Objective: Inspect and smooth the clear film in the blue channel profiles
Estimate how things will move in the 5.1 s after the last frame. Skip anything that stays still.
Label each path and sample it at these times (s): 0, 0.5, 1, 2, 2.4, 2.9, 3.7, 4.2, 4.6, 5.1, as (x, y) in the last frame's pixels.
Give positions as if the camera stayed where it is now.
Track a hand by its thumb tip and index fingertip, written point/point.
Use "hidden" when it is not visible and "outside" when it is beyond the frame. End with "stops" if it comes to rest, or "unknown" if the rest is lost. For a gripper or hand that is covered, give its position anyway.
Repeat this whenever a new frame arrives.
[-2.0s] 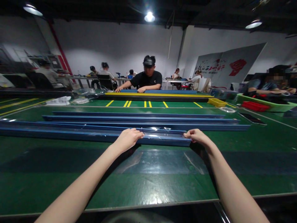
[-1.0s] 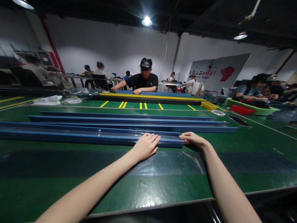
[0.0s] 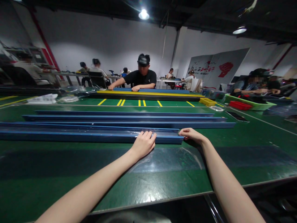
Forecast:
right hand: (179, 134)/(181, 136) (179, 135)/(181, 137) (179, 135)/(180, 138) (178, 135)/(180, 138) (178, 136)/(179, 138) (178, 136)/(180, 138) (178, 135)/(180, 138) (178, 134)/(180, 137) (169, 128)/(172, 134) (162, 130)/(164, 135)

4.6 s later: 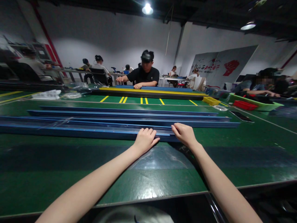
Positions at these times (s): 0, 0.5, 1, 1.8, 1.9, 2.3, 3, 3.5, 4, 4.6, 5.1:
long blue channel profile lined with clear film: (84, 131) (85, 130) (86, 131) (96, 130) (96, 131) (96, 132) (96, 132) (96, 132) (97, 132) (97, 131) (106, 132)
left hand: (159, 139)/(154, 135) (159, 138)/(154, 136) (159, 138)/(158, 132) (158, 138)/(153, 134) (158, 138)/(154, 134) (158, 137)/(154, 134) (158, 137)/(154, 134) (157, 137)/(154, 134) (157, 137)/(154, 135) (157, 138)/(157, 131) (159, 139)/(159, 132)
right hand: (172, 127)/(174, 132) (164, 128)/(166, 133) (167, 127)/(169, 133) (188, 127)/(189, 133) (187, 127)/(189, 133) (180, 127)/(183, 133) (176, 127)/(177, 133) (176, 126)/(177, 133) (176, 126)/(177, 133) (176, 126)/(177, 133) (190, 126)/(191, 134)

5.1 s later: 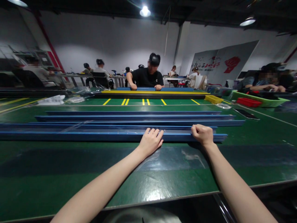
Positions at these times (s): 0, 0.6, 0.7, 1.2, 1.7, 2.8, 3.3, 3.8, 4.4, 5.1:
left hand: (163, 140)/(163, 132) (163, 140)/(161, 132) (163, 140)/(160, 133) (163, 140)/(160, 134) (163, 140)/(160, 133) (163, 139)/(160, 134) (163, 140)/(158, 136) (163, 139)/(158, 136) (163, 139)/(158, 135) (162, 138)/(160, 131)
right hand: (193, 126)/(195, 134) (199, 127)/(200, 134) (198, 127)/(200, 134) (197, 127)/(199, 134) (181, 128)/(183, 135) (178, 128)/(181, 135) (178, 129)/(181, 135) (178, 128)/(181, 135) (178, 128)/(181, 135) (184, 127)/(186, 134)

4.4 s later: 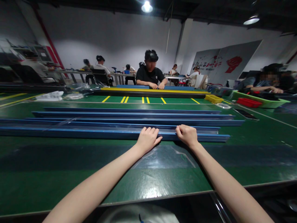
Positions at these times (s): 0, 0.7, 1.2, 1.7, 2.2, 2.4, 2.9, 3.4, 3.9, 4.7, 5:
long blue channel profile lined with clear film: (111, 133) (113, 132) (117, 132) stops
right hand: (177, 127)/(180, 133) (182, 126)/(185, 133) (188, 126)/(190, 132) (183, 125)/(184, 132) (177, 126)/(179, 132) stops

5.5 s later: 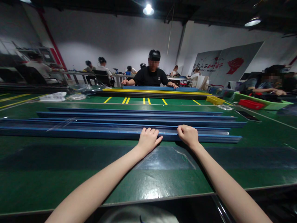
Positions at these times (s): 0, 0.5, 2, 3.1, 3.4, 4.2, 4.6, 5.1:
long blue channel profile lined with clear film: (120, 133) (120, 133) (123, 134) (128, 134) stops
right hand: (179, 127)/(180, 133) (179, 127)/(180, 133) (187, 127)/(189, 134) (181, 128)/(183, 134) stops

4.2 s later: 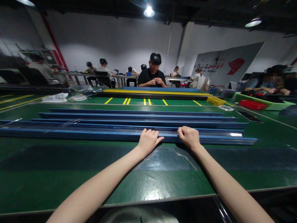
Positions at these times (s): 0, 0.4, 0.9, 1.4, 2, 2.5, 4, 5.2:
long blue channel profile lined with clear film: (129, 135) (129, 135) (128, 135) (131, 135) (133, 136) (133, 135) (132, 136) (146, 136)
right hand: (179, 128)/(181, 135) (179, 128)/(181, 135) (180, 129)/(182, 135) (187, 128)/(190, 136) (190, 129)/(193, 136) (181, 128)/(183, 135) (178, 130)/(180, 135) (190, 129)/(191, 135)

